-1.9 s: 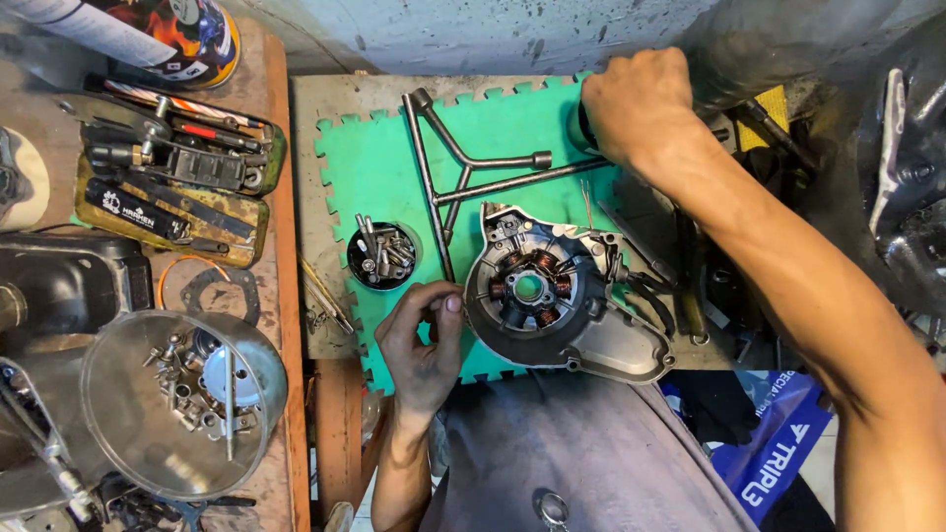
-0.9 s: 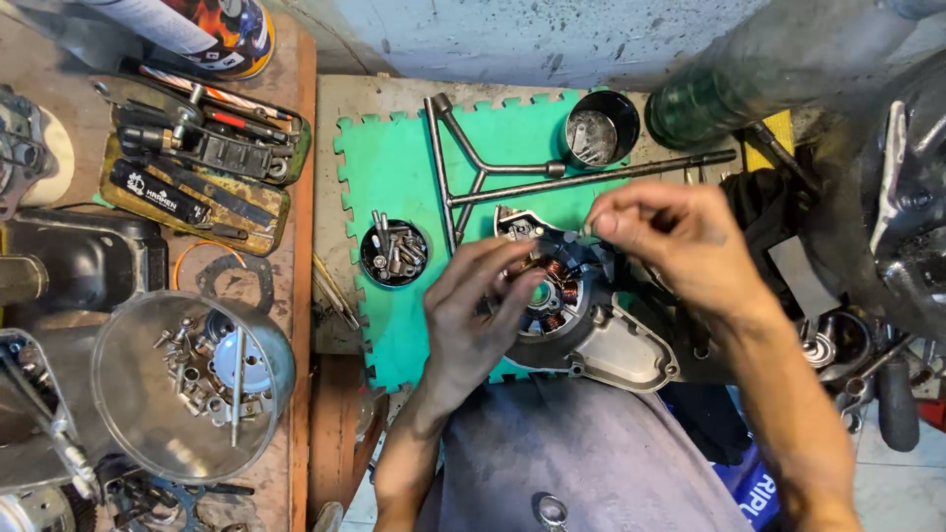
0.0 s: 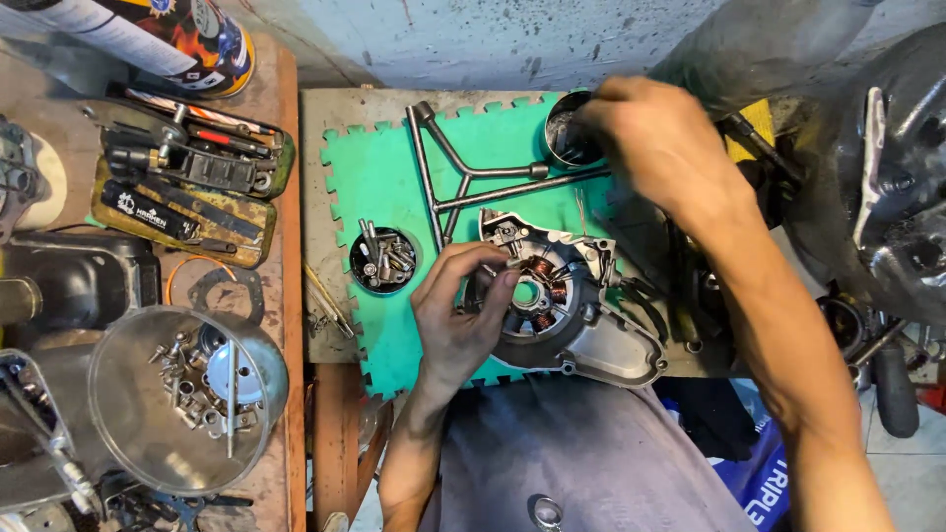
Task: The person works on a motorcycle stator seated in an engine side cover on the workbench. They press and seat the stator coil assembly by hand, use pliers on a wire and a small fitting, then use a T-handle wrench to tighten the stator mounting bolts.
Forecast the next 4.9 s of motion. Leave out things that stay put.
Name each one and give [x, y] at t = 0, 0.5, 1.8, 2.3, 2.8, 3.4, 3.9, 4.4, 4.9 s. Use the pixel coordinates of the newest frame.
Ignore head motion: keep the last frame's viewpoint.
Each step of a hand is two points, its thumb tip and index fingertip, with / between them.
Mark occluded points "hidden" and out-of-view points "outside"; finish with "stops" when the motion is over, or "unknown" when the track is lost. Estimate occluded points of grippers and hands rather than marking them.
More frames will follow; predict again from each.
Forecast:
small metal retaining plate: hidden hidden [551, 279] [557, 303] [549, 297] [552, 312] [548, 305] [533, 300] [533, 296]
small screw: [511, 265] [485, 268] hidden hidden hidden hidden hidden hidden hidden
left hand: [515, 271]/[503, 255] [486, 272]/[474, 259] [531, 288]/[518, 269] [545, 308]/[540, 284] [539, 303]/[525, 286] [550, 329]/[547, 310] [542, 312]/[537, 292] [530, 309]/[519, 288] [528, 308]/[523, 291]
right hand: [625, 129]/[586, 108] [597, 132]/[599, 138] [563, 290]/[583, 264] [590, 295]/[586, 287] [590, 320]/[574, 306] [566, 319]/[557, 304] [560, 314]/[559, 294] [544, 309]/[541, 288] [549, 299]/[546, 285]

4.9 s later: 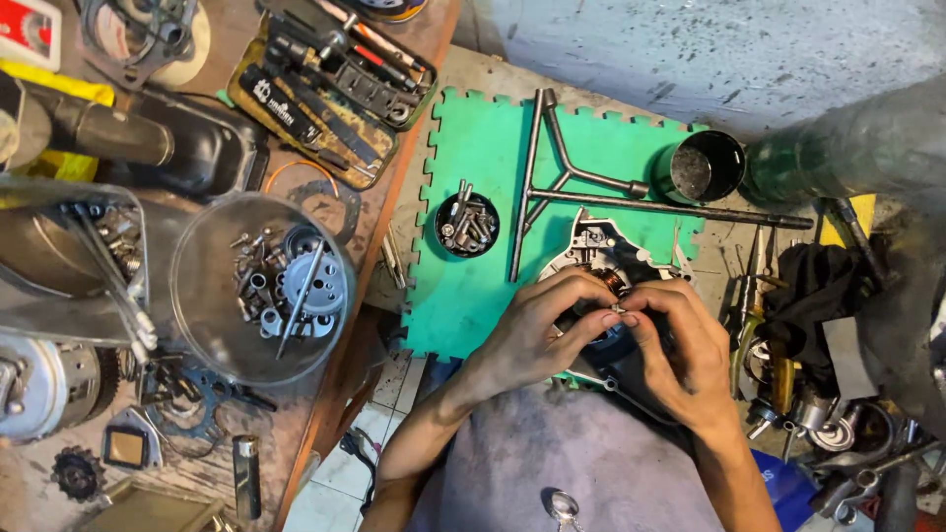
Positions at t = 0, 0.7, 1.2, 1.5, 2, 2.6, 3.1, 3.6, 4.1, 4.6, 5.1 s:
small metal retaining plate: [618, 309] [614, 310] [615, 312] [620, 320] [628, 323] [568, 275] [603, 309] [591, 316] [582, 262] [578, 267] [593, 265]
left hand: [613, 319]/[611, 301] [615, 323]/[611, 305] [612, 325]/[609, 311] [617, 329]/[611, 311] [622, 334]/[620, 315] [564, 279]/[564, 263] [601, 321]/[594, 298] [585, 337]/[586, 321] [539, 280]/[535, 264] [573, 280]/[569, 251] [585, 276]/[582, 253]
right hand: [630, 316]/[633, 302] [654, 309]/[661, 305] [625, 317]/[630, 307] [623, 324]/[639, 309] [633, 329]/[645, 312] [685, 305]/[692, 297] [620, 322]/[618, 297] [614, 354]/[603, 319] [611, 300]/[586, 262] [620, 296]/[593, 263] [613, 290]/[608, 250]

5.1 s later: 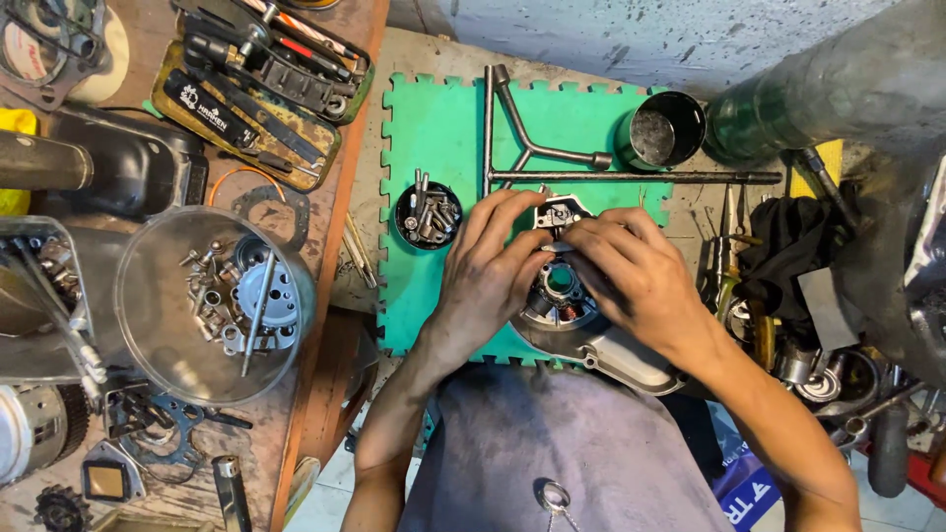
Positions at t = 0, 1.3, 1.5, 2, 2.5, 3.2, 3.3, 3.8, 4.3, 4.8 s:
small metal retaining plate: [557, 247] [571, 248] [579, 251] [573, 246] [576, 267] [594, 290] [600, 284] [605, 294] [557, 261] [564, 259]
left hand: [551, 259]/[546, 236] [561, 260]/[560, 238] [571, 263]/[571, 241] [568, 270]/[567, 253] [573, 281]/[573, 253] [583, 305]/[595, 281] [588, 302]/[604, 277] [590, 302]/[592, 286] [554, 271]/[560, 245] [555, 270]/[563, 248]
right hand: [582, 270]/[570, 231] [583, 269]/[582, 236] [589, 277]/[587, 242] [595, 285]/[584, 251] [592, 285]/[602, 254] [598, 304]/[597, 281] [598, 297]/[600, 278] [613, 306]/[616, 284] [687, 212]/[694, 191] [771, 262]/[789, 244]

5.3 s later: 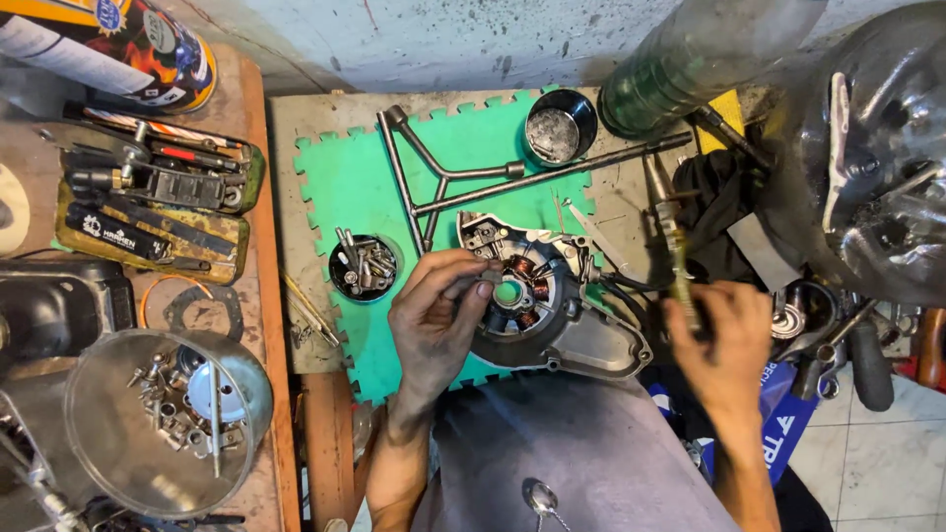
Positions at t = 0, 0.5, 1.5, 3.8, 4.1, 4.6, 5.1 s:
long-nose pliers with yellow-green handles: [670, 233] [763, 227] [553, 217] hidden [583, 313] [525, 271] [616, 297]
small metal retaining plate: [491, 275] [491, 280] [467, 249] [491, 254] [493, 257] [421, 277] [456, 268]
left hand: [486, 287]/[482, 266] [486, 287]/[485, 267] [463, 257]/[475, 226] [478, 251]/[445, 207] [479, 253]/[447, 209] [414, 269]/[399, 237] [464, 279]/[458, 257]
right hand: [671, 309]/[695, 295] [856, 305]/[812, 294] [572, 325]/[589, 310] unknown

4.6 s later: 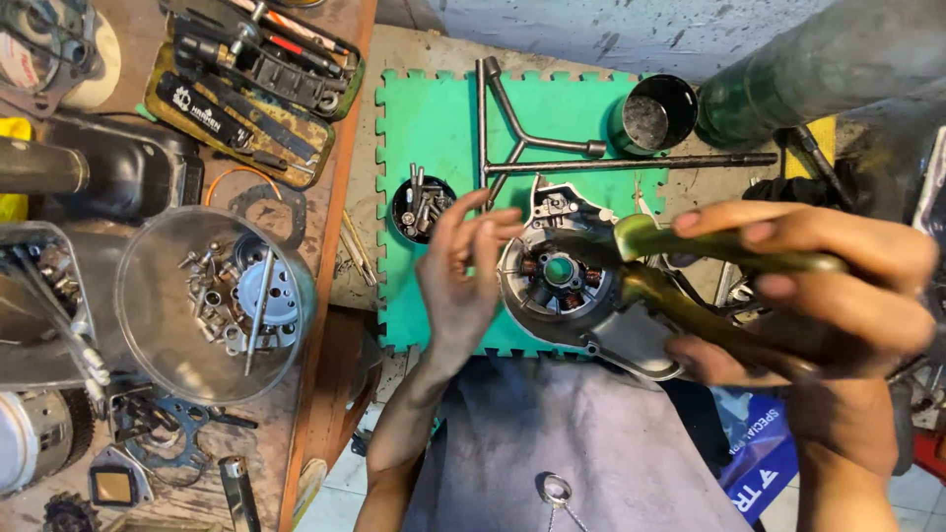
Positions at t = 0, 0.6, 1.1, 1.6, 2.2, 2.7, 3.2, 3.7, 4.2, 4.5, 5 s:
long-nose pliers with yellow-green handles: [628, 259] [690, 308] [694, 332] [681, 331] [680, 328] [683, 280] [683, 216] [688, 201] [699, 235] [695, 229] [685, 188]
small metal retaining plate: [538, 236] [543, 238] [553, 226] [560, 224] [557, 228] [570, 227] [585, 191] [586, 178] [593, 205] [588, 199] [581, 177]
left hand: [499, 230]/[491, 193] [549, 252]/[547, 229] [548, 235]/[552, 218] [558, 235]/[560, 230] [557, 238]/[559, 231] [562, 231]/[569, 225] [585, 197]/[585, 198] [583, 175]/[582, 180] [558, 309]/[538, 220] [554, 369]/[549, 296] [571, 334]/[531, 306]
right hand: [671, 337]/[769, 282] [828, 362]/[849, 308] [789, 419]/[862, 368] [886, 380]/[816, 353] [842, 407]/[764, 376] [823, 348]/[853, 283] [765, 282]/[905, 243] [775, 266]/[922, 231] [780, 292]/[941, 253] [776, 288]/[933, 249] [780, 232]/[932, 165]

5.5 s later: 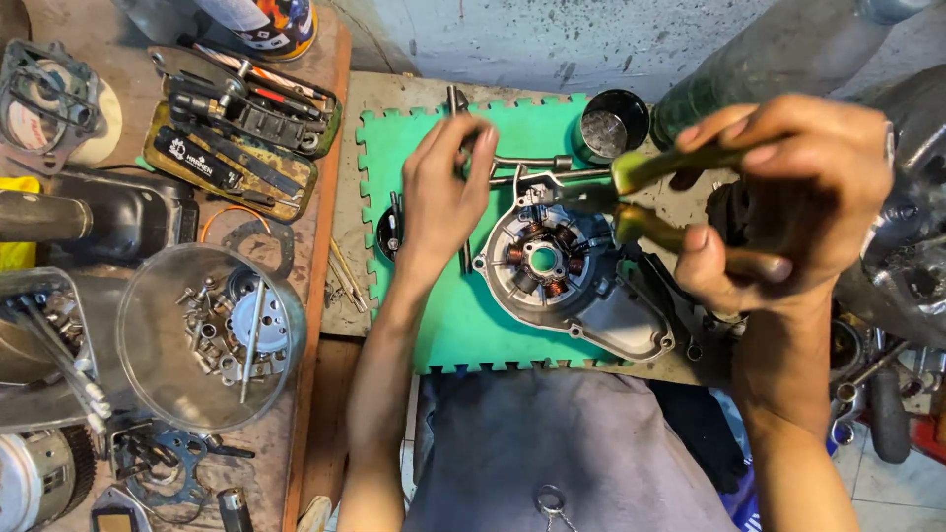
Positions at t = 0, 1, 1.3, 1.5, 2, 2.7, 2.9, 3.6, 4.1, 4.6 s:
long-nose pliers with yellow-green handles: [624, 198] [590, 198] [581, 190] [569, 191] [573, 187] [575, 190] [582, 193] [723, 300] [735, 331] [763, 275]
small metal retaining plate: [544, 197] [522, 198] [517, 196] [514, 196] [527, 203] [526, 207] [524, 207] hidden hidden hidden
left hand: [496, 137]/[488, 132] [527, 109]/[556, 143] [532, 112]/[557, 141] [535, 114]/[556, 143] [516, 216]/[531, 186] [504, 246]/[519, 229] [505, 245]/[528, 217] [505, 234]/[518, 220] [596, 334]/[599, 294] [538, 259]/[535, 250]
right hand: [692, 216]/[781, 148] [624, 213]/[674, 164] [611, 197]/[645, 137] [595, 201]/[605, 137] [601, 198]/[600, 126] [613, 197]/[613, 133] [638, 195]/[649, 143] [864, 357]/[889, 281] [810, 357]/[833, 349] [872, 332]/[921, 326]

